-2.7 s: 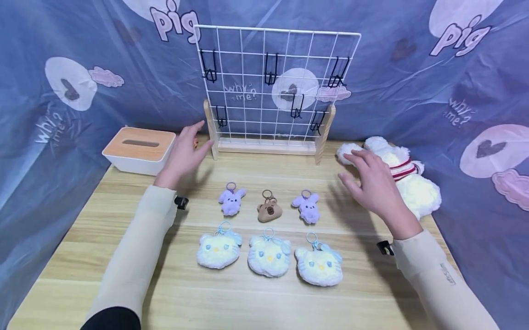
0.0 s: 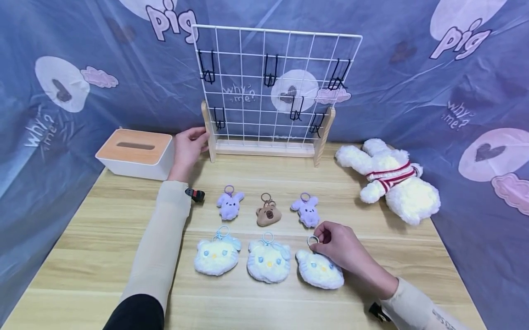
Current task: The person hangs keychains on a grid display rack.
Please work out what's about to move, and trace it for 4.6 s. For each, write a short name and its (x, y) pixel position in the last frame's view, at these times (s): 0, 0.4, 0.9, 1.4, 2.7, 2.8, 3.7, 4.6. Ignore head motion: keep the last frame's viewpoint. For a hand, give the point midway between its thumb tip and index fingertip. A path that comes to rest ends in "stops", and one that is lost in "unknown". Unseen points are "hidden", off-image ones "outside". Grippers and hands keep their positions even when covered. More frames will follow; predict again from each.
white plush cat keychain: (320, 270) (320, 268) (321, 269) (320, 266) (326, 231) (328, 226) (331, 180) (324, 169)
right hand: (320, 246) (322, 246) (325, 243) (331, 236) (344, 217) (347, 211) (353, 163) (343, 146)

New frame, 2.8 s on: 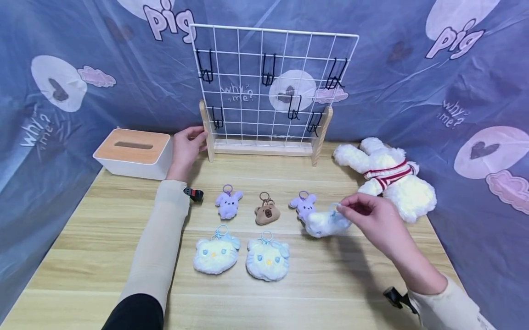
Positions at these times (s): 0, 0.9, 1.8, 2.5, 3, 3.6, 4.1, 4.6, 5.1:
white plush cat keychain: (326, 224) (329, 179) (322, 167) (313, 158) (309, 155) stops
right hand: (345, 209) (351, 162) (340, 145) (329, 136) (327, 133) (326, 128) (326, 128) (327, 130) (331, 139)

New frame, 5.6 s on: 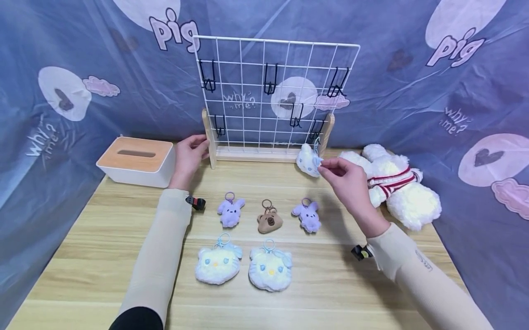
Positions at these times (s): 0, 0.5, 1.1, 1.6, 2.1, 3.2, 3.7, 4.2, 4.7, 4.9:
right hand: (326, 166) (308, 195) (292, 215) (281, 226) (277, 237) (274, 246) stops

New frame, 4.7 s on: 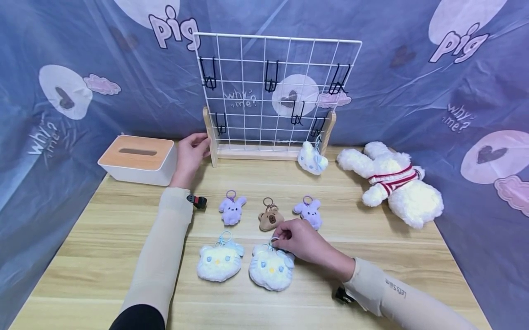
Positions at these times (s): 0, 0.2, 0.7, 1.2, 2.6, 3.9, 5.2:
white plush cat keychain: (271, 270) (271, 269) (271, 268) (270, 268) (270, 234) (294, 177) (302, 153)
right hand: (279, 246) (278, 246) (274, 241) (268, 240) (275, 222) (305, 152) (314, 126)

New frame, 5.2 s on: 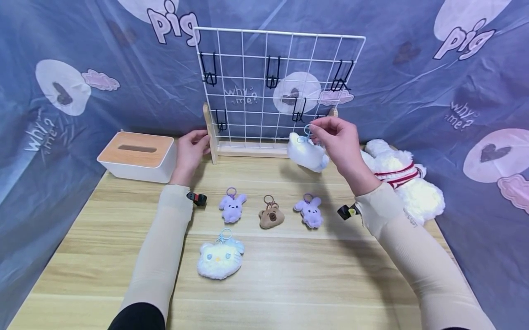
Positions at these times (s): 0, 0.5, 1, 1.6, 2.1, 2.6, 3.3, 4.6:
white plush cat keychain: (304, 151) (301, 146) (296, 143) stops
right hand: (316, 124) (313, 119) (310, 116) (307, 115) (307, 116) (308, 117) (311, 120) (256, 194)

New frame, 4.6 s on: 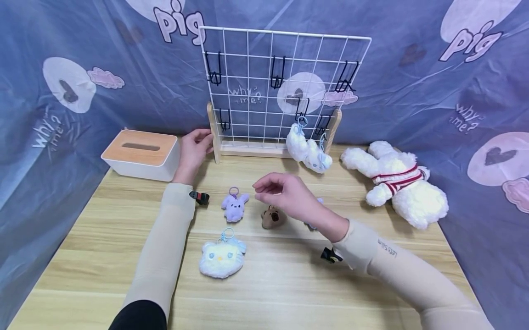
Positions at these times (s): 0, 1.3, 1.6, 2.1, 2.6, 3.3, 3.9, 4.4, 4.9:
right hand: (259, 194) (231, 233) (231, 235) (232, 237) (235, 238) (236, 240) (234, 235) (228, 233) (225, 229)

